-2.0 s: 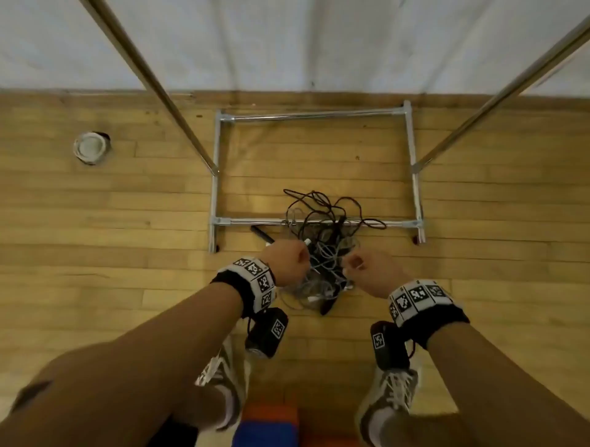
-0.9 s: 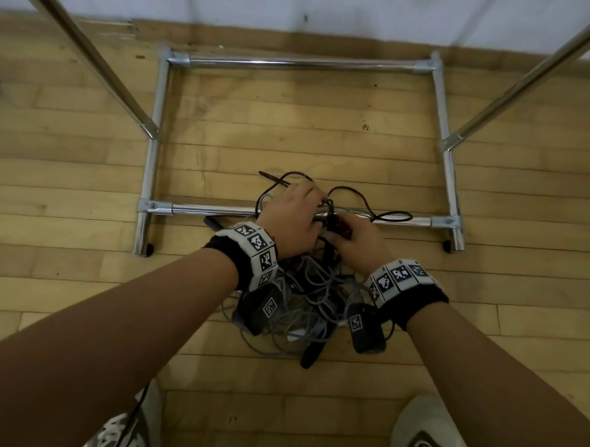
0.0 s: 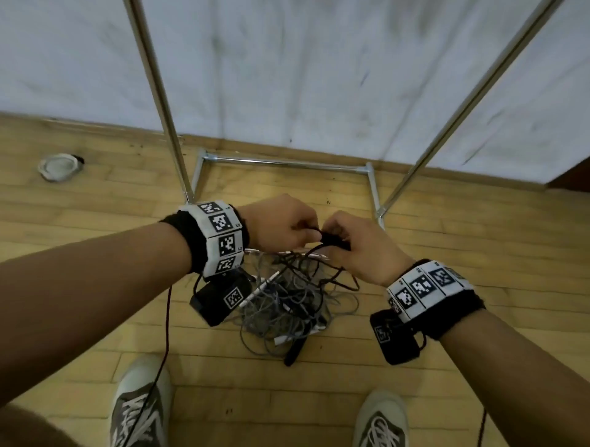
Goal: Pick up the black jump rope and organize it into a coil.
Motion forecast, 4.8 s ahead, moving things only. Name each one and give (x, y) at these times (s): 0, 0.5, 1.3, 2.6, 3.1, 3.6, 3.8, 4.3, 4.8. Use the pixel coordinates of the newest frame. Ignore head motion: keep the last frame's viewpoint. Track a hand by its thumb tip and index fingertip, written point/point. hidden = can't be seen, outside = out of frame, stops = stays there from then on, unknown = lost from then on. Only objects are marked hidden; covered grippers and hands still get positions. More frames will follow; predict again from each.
black jump rope: (321, 251) (267, 243) (279, 180) (295, 176) (309, 191) (312, 213) (319, 227) (311, 179) (300, 226)
left hand: (318, 233)/(313, 236) (305, 188)/(308, 183) (253, 180)/(238, 210) (281, 181)/(271, 203) (276, 185)/(277, 200) (314, 169)/(308, 187) (304, 177)/(298, 189) (267, 194)/(264, 208) (317, 199)/(297, 214)
right hand: (319, 249)/(324, 236) (327, 210)/(330, 199) (430, 121)/(426, 125) (360, 137)/(369, 152) (379, 187)/(375, 180) (323, 177)/(324, 188) (332, 169)/(338, 182) (393, 146)/(395, 148) (327, 187)/(330, 164)

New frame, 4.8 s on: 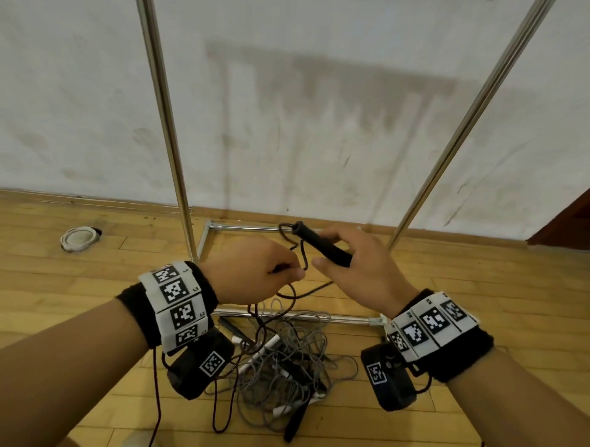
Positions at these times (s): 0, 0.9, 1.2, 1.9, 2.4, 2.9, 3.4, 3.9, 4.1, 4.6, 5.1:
black jump rope: (293, 290) (301, 273) (289, 283) (295, 272) (298, 284) (294, 291) (297, 264) (302, 289) (296, 289) (314, 270) (312, 291)
left hand: (305, 268)/(289, 281) (261, 273)/(257, 287) (286, 271)/(280, 280) (267, 280)/(268, 294) (274, 264)/(270, 280) (296, 266)/(289, 279) (256, 283)/(248, 293) (293, 266)/(288, 273) (291, 266)/(288, 271) (249, 271)/(245, 288) (295, 258)/(295, 266)
right hand: (313, 258)/(313, 240) (356, 245)/(357, 243) (333, 261)/(334, 245) (336, 233)/(346, 245) (353, 232)/(353, 235) (303, 263)/(308, 269) (358, 225)/(363, 232) (304, 262)/(306, 260) (302, 259)/(308, 268) (359, 221)/(362, 230) (302, 264)/(302, 264)

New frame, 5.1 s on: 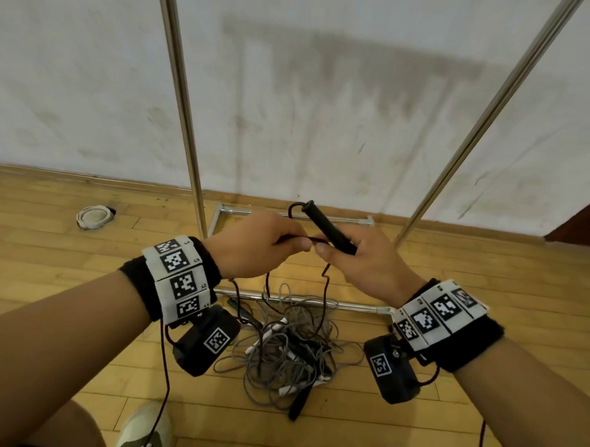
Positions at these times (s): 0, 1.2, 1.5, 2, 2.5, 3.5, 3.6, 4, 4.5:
black jump rope: (324, 273) (318, 278) (311, 271) (338, 252) (327, 275) (299, 267) (310, 272) (318, 283) (344, 264)
left hand: (309, 239)/(309, 247) (310, 241)/(305, 250) (293, 243)/(288, 256) (270, 248)/(268, 261) (310, 230)/(303, 245) (305, 241)/(293, 259) (310, 246)/(298, 265) (290, 247)/(277, 267) (275, 240)/(273, 256)
right hand: (316, 245)/(316, 245) (322, 241)/(320, 241) (332, 220)/(335, 235) (378, 205)/(374, 197) (318, 242)/(319, 246) (324, 241)/(320, 234) (319, 241)/(314, 232) (328, 225)/(334, 235) (380, 201)/(378, 196)

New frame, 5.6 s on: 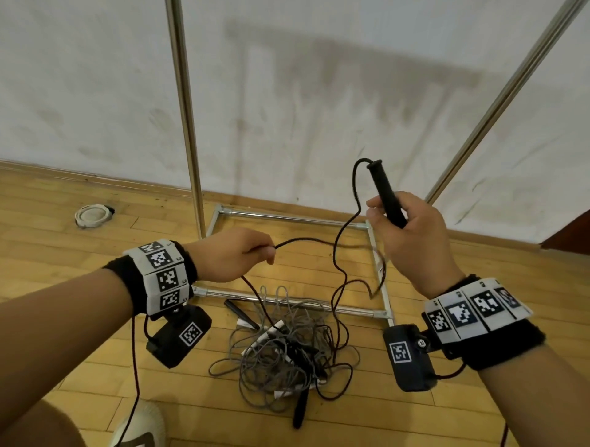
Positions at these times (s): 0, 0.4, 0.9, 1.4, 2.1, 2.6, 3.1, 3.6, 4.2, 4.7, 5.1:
black jump rope: (337, 267) (332, 281) (323, 277) (318, 280) (335, 260) (304, 270) (304, 267) (328, 263) (299, 285) (291, 284) (324, 233)
left hand: (273, 245)/(273, 261) (307, 233)/(301, 247) (280, 274)/(277, 290) (298, 235)/(294, 252) (261, 271)/(252, 291) (295, 240)/(289, 261) (270, 255)/(270, 263) (268, 259)/(262, 250) (302, 237)/(299, 227) (307, 238)/(307, 226) (318, 251)/(310, 250)
right hand: (370, 207)/(369, 205) (321, 236)/(331, 246) (359, 205)/(361, 213) (323, 238)/(321, 237) (375, 190)/(377, 200) (309, 243)/(312, 244) (333, 215)/(338, 224) (363, 199)/(364, 212) (288, 262)/(291, 244) (287, 263)/(282, 260) (329, 210)/(325, 207)

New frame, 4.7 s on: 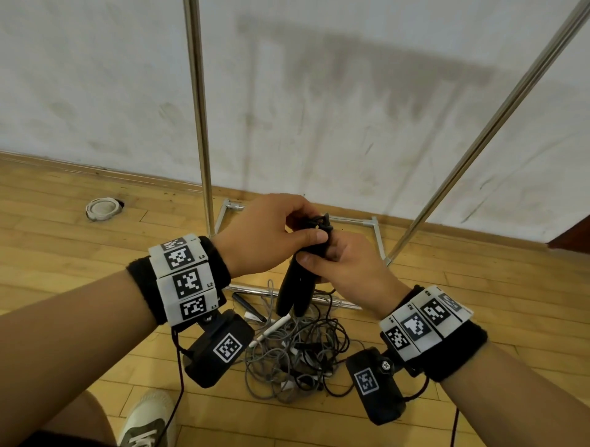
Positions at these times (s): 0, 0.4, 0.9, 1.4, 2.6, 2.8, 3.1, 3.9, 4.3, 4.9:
black jump rope: (306, 275) (338, 226) (353, 197) (347, 158) (347, 191) (348, 188) (345, 198) (361, 310) (340, 300) (333, 249)
left hand: (322, 230)/(322, 218) (332, 242)/(324, 242) (321, 217)/(319, 217) (310, 183)/(311, 183) (342, 202)/(335, 219) (340, 201)/(332, 213) (336, 209)/(331, 218) (340, 316)/(326, 313) (319, 306)/(304, 309) (310, 256)/(302, 263)
right hand: (301, 254)/(297, 251) (344, 202)/(340, 200) (360, 210)/(380, 205) (415, 174)/(392, 198) (333, 226)/(341, 224) (334, 227)/(337, 249) (342, 252)/(342, 269) (347, 283)/(355, 295) (315, 276)/(334, 289) (316, 262)/(322, 260)

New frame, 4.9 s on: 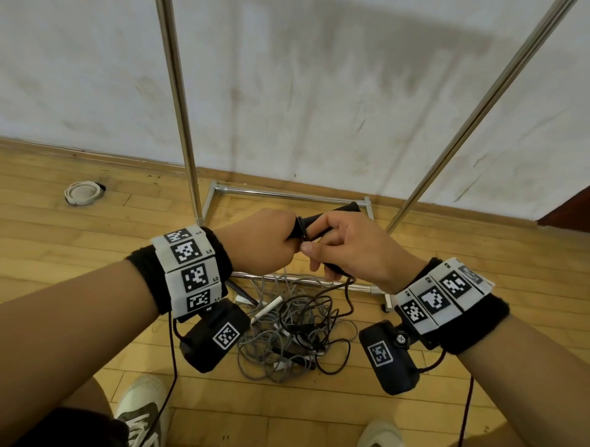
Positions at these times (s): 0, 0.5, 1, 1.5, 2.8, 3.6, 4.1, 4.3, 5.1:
black jump rope: (321, 230) (328, 219) (338, 234) (334, 314) (321, 204) (326, 215) (337, 264) (334, 301) (314, 245)
left hand: (297, 238)/(288, 246) (314, 235)/(312, 240) (318, 250)/(320, 255) (305, 318)/(297, 316) (307, 215)/(305, 218) (311, 229)/(314, 229) (309, 277)/(306, 277) (308, 311)/(299, 307) (297, 253)/(286, 252)
right hand: (302, 244)/(309, 242) (326, 254)/(320, 258) (317, 272)/(311, 285) (316, 288)/(328, 300) (327, 207)/(310, 226) (330, 248)/(316, 246) (333, 275)/(334, 282) (321, 284)/(337, 287) (325, 259)/(318, 251)

